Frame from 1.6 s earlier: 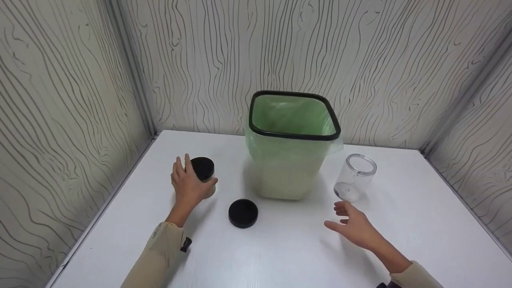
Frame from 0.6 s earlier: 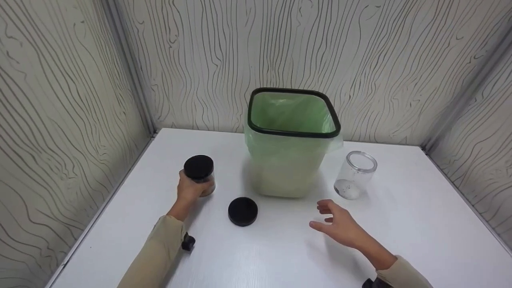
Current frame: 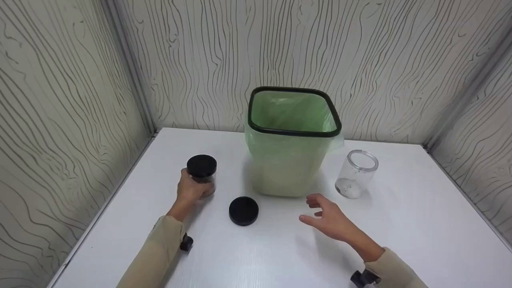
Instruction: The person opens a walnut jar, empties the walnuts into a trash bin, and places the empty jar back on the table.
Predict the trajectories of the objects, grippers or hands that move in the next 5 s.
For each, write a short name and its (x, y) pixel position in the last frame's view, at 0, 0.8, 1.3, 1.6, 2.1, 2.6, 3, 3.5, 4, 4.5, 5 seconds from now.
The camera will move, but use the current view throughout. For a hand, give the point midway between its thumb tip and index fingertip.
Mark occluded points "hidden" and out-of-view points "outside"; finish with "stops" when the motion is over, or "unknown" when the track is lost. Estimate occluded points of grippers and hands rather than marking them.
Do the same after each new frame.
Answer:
clear plastic jar: (203, 178) (223, 180) (257, 194) (273, 200) (284, 202) (287, 206) (289, 207) (291, 211) (291, 215) (291, 215) (291, 209)
black round jar lid: (202, 166) (228, 170) (266, 186) (285, 194) (298, 196) (302, 198) (305, 199) (305, 202) (306, 207) (307, 209) (305, 200)
bunch of walnuts: hidden (219, 190) (251, 202) (267, 208) (280, 211) (284, 214) (286, 215) (286, 218) (286, 220) (286, 220) (287, 215)
left hand: (208, 184) (229, 186) (263, 202) (279, 208) (290, 211) (293, 215) (296, 216) (299, 222) (298, 228) (298, 226) (296, 218)
right hand: (308, 214) (304, 209) (300, 204) (297, 201) (299, 199) (302, 200) (304, 203) (304, 207) (304, 211) (307, 212) (307, 200)

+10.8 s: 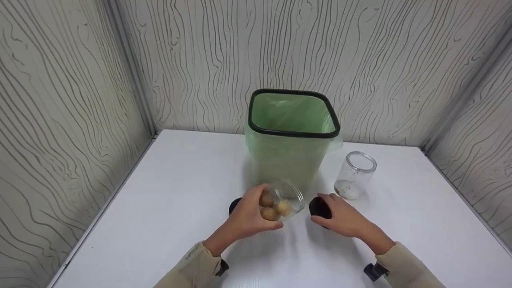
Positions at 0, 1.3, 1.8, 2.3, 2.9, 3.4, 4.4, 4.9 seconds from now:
clear plastic jar: (281, 201) (278, 193) (278, 191) (273, 185) (264, 175) (255, 166) (245, 139) (238, 117)
bunch of walnuts: (273, 207) (270, 201) (270, 198) (266, 193) (258, 183) (251, 175) (240, 148) (231, 125)
left hand: (283, 211) (281, 204) (281, 202) (278, 196) (268, 185) (259, 177) (249, 151) (239, 128)
right hand: (320, 213) (319, 223) (318, 220) (333, 189) (346, 153) (343, 133) (334, 127) (336, 127)

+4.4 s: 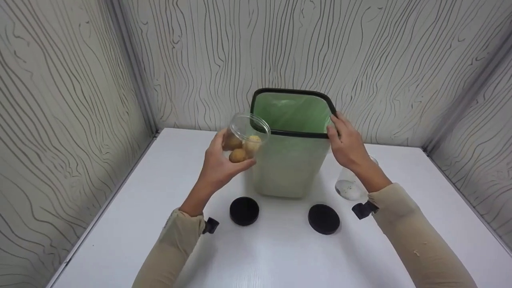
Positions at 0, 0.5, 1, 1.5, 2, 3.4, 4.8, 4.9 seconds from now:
clear plastic jar: (246, 138) (239, 116) (243, 108) (242, 103) (245, 102) (259, 102) (240, 96) (235, 97)
bunch of walnuts: (241, 147) (232, 124) (238, 118) (242, 111) (247, 112) (269, 117) hidden hidden
left hand: (250, 151) (240, 127) (243, 119) (245, 113) (247, 110) (255, 102) (244, 108) (240, 110)

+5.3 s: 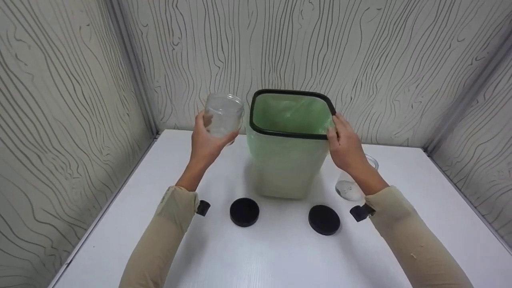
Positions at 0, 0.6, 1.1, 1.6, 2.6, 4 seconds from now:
clear plastic jar: (222, 117) (213, 144) (217, 156) (220, 161) (222, 170) (218, 168)
left hand: (229, 127) (221, 151) (224, 163) (227, 169) (228, 177) (224, 178)

